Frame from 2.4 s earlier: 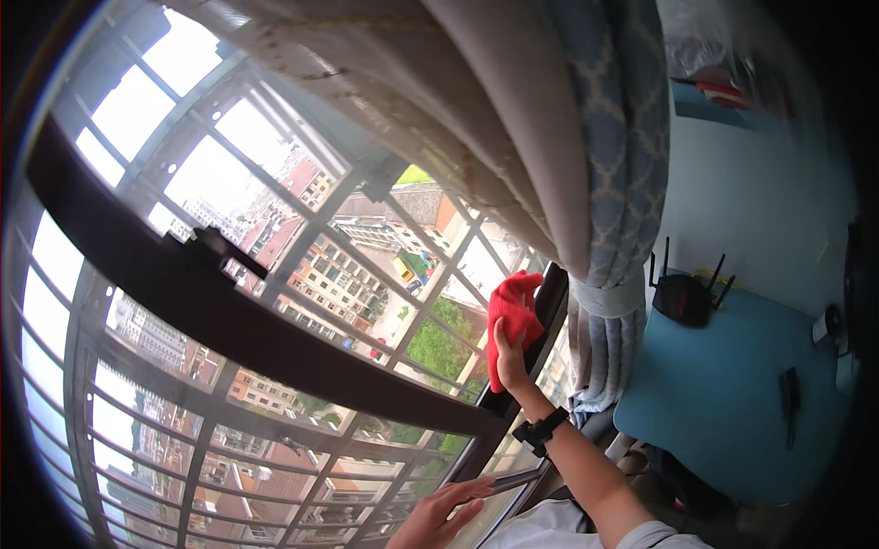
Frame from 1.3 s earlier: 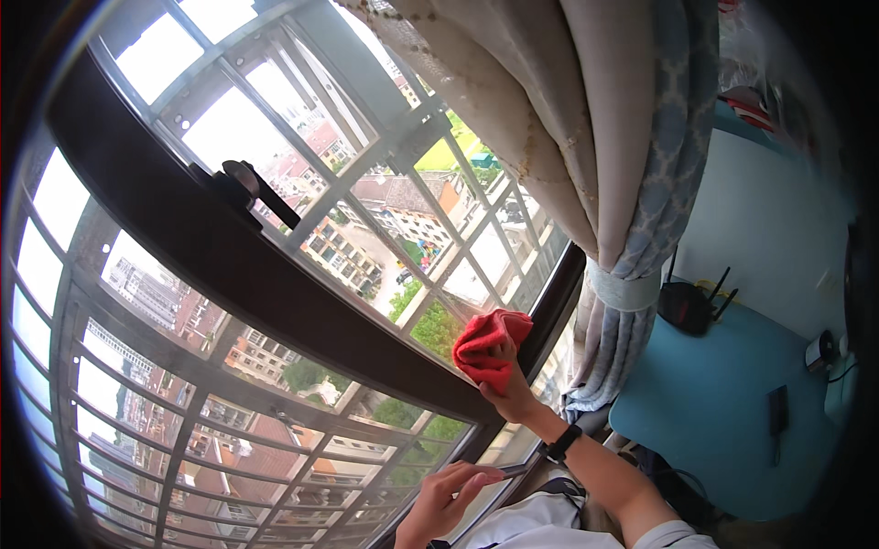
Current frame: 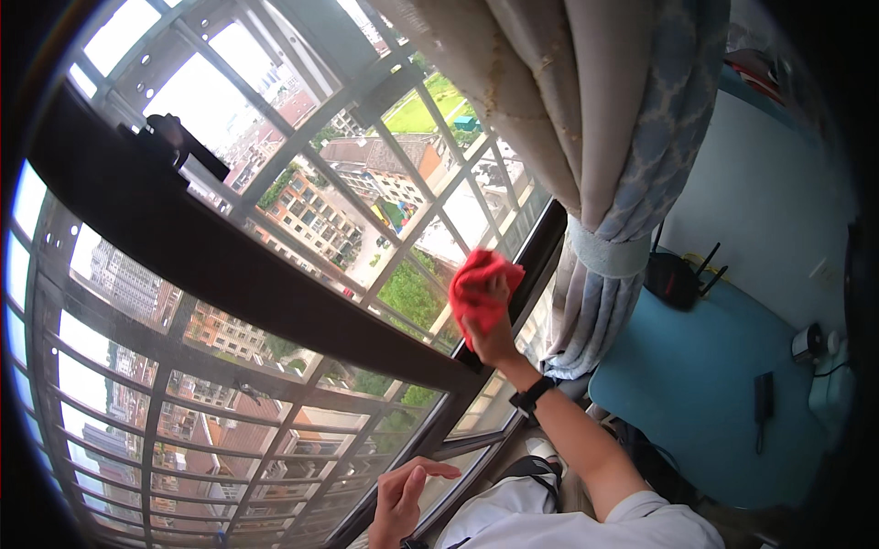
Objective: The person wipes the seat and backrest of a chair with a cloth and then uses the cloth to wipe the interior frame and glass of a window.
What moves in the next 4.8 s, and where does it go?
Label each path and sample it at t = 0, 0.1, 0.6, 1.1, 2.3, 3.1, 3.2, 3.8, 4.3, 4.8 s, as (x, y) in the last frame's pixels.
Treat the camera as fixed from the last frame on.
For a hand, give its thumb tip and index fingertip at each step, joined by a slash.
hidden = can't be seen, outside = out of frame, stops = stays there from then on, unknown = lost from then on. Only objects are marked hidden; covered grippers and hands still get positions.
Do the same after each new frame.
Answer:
red cloth: (483, 290) (504, 257) (468, 308) (463, 324) (449, 347) (303, 311) (409, 349) (235, 247) (474, 378) (319, 308)
left hand: (423, 461)/(452, 467) (420, 470)/(450, 474) (403, 523)/(438, 524) outside (414, 530)/(445, 524) (383, 539)/(411, 538) (383, 536)/(410, 535) (399, 508)/(428, 508) (407, 499)/(436, 500) (384, 511)/(416, 510)
right hand: (460, 314)/(486, 269) (488, 264)/(505, 240) (471, 313)/(461, 300) (457, 273)/(440, 284) (412, 373)/(450, 322) (265, 349)/(277, 280) (353, 376)/(397, 323) (198, 326)/(176, 241) (441, 392)/(463, 359) (274, 378)/(259, 316)

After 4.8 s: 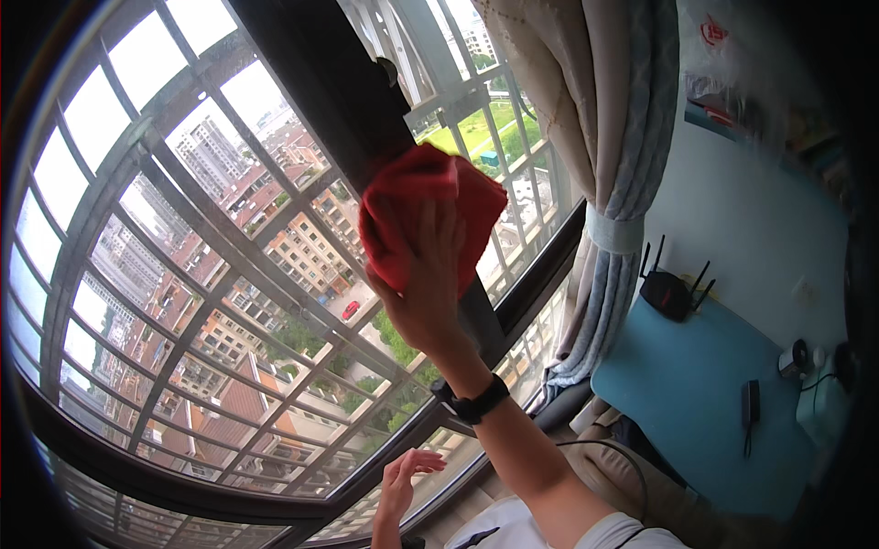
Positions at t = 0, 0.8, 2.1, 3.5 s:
red cloth: (430, 215) (403, 244) (405, 227) (479, 345)
left hand: (410, 447)/(437, 453) (368, 489)/(398, 493) (384, 489)/(411, 494) (404, 484)/(429, 490)
right hand: (368, 272)/(384, 210) (332, 266)/(392, 229) (361, 264)/(402, 212) (461, 344)/(463, 332)

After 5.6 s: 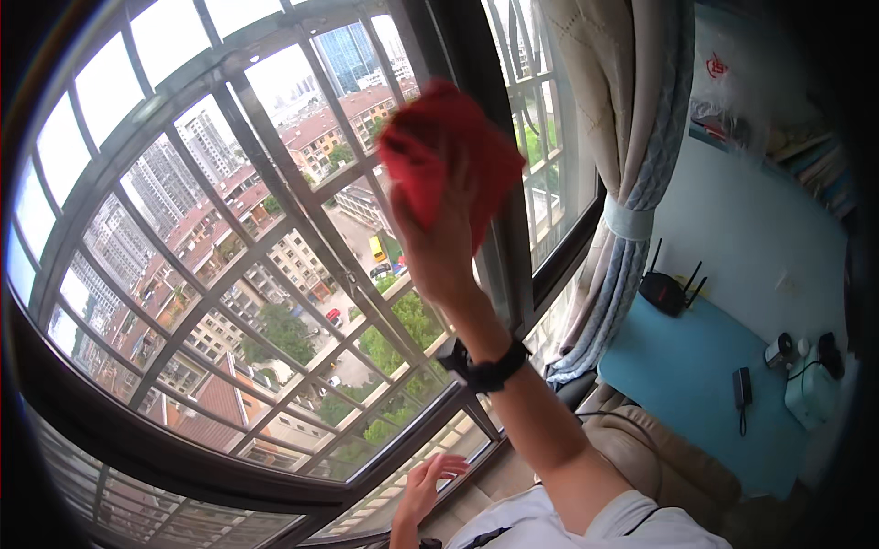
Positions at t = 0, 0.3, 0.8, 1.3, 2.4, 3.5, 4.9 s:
red cloth: (450, 158) (475, 239) (485, 294) (472, 285) (528, 311) (483, 193) (495, 231)
left hand: (441, 452)/(463, 456) (440, 462)/(466, 469) (443, 469)/(480, 481) (427, 468)/(471, 478) (444, 460)/(481, 472) (381, 487)/(427, 492) (370, 477)/(416, 478)
right hand: (393, 208)/(414, 164) (428, 279)/(436, 245) (471, 284)/(468, 283) (438, 317)/(444, 282) (502, 324)/(522, 310) (441, 215)/(461, 193) (451, 254)/(474, 226)

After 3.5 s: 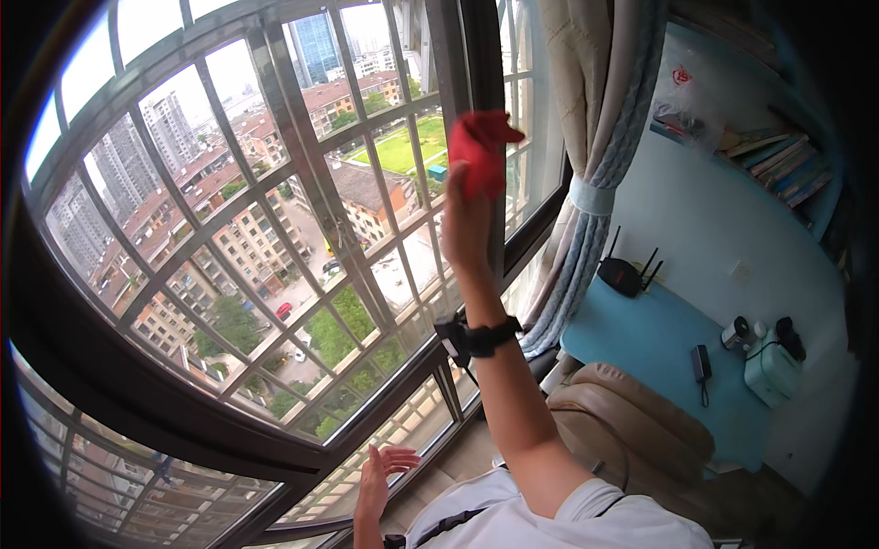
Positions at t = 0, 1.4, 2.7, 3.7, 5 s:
red cloth: (481, 152) (482, 191) (484, 179) (435, 186) (418, 252)
left hand: (367, 442)/(411, 449) (355, 431)/(399, 436) (369, 441)/(411, 442) (390, 406)/(427, 413) (382, 434)/(420, 437)
right hand: (446, 165)/(459, 154) (444, 207)/(462, 188) (460, 190)/(477, 167) (400, 225)/(412, 183) (389, 281)/(396, 240)

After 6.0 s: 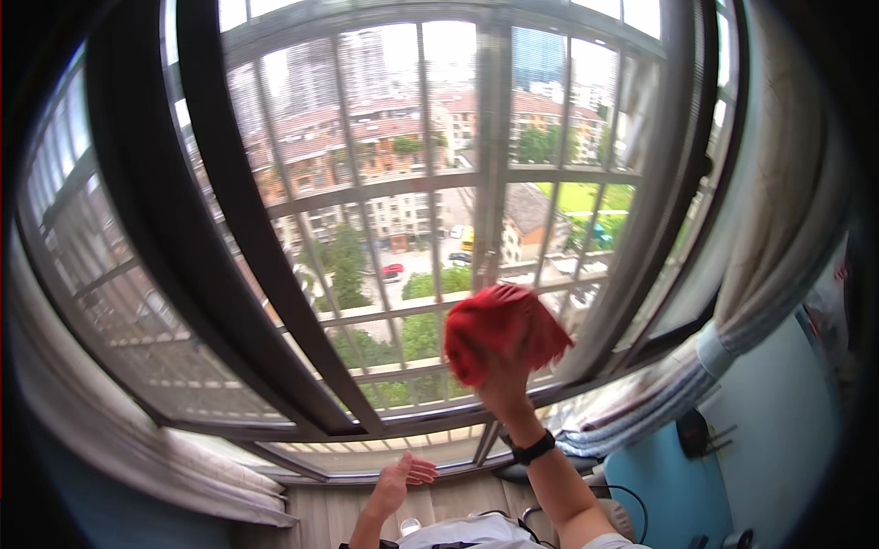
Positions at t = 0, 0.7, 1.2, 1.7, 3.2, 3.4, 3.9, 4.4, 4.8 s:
red cloth: (501, 332) (509, 241) (514, 332) (555, 256) (416, 371) (530, 326) (541, 289) (448, 352) (605, 336)
dark-framed sliding window pane: (446, 199) (431, 198) (431, 198) (431, 198) (431, 198) (431, 198) (529, 213) (517, 204) (467, 187)
left hand: (404, 449)/(433, 464) (406, 440)/(431, 458) (402, 451)/(425, 471) (376, 451)/(403, 464) (390, 472)/(416, 482) (390, 485)/(415, 494) (367, 480)/(394, 491) (351, 434)/(368, 436) (403, 392)/(408, 377)
right hand: (466, 352)/(468, 320) (410, 254)/(479, 205) (469, 348)/(492, 317) (474, 262)/(526, 244) (400, 391)/(388, 366) (482, 355)/(500, 322) (472, 283)/(555, 267) (397, 375)/(411, 337) (566, 332)/(604, 326)

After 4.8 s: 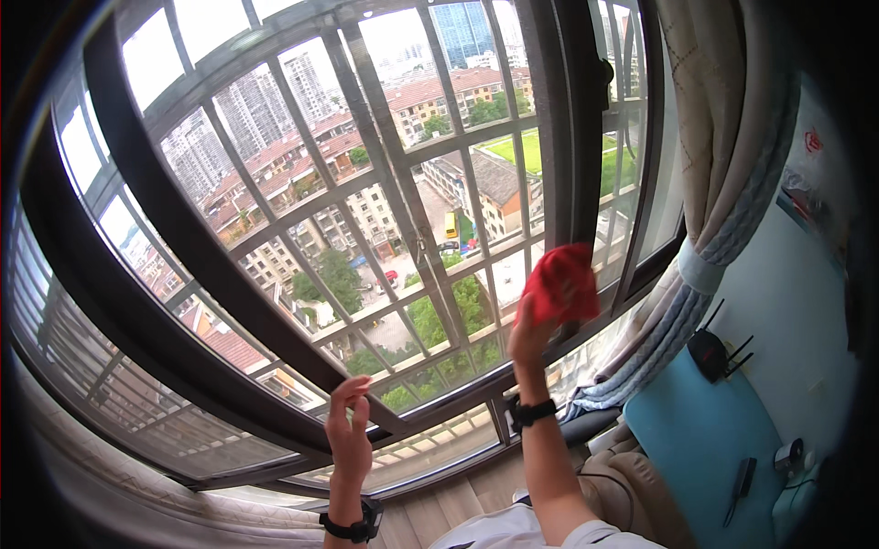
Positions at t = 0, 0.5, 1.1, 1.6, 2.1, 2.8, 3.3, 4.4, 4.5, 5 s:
red cloth: (562, 285) (463, 195) (388, 320) (369, 314) (427, 405) (360, 166) (331, 349) (370, 229) (330, 278) (593, 192)
dark-framed sliding window pane: (371, 185) (369, 186) (381, 189) (380, 189) (371, 189) (383, 172) (364, 192) (370, 181) (359, 183) (372, 189)
left hand: (360, 397)/(363, 381) (332, 387)/(341, 377) (320, 392)/(334, 382) (324, 394)/(338, 381) (318, 393)/(334, 383) (328, 393)/(347, 385) (313, 405)/(327, 391) (324, 402)/(329, 391) stops
right hand: (517, 293)/(559, 274) (386, 235)/(425, 168) (328, 363)/(340, 308) (326, 369)/(309, 321) (465, 375)/(436, 364) (298, 233)/(322, 183) (332, 401)/(308, 355) (312, 292)/(301, 224) (296, 330)/(262, 281) (547, 188)/(597, 171)

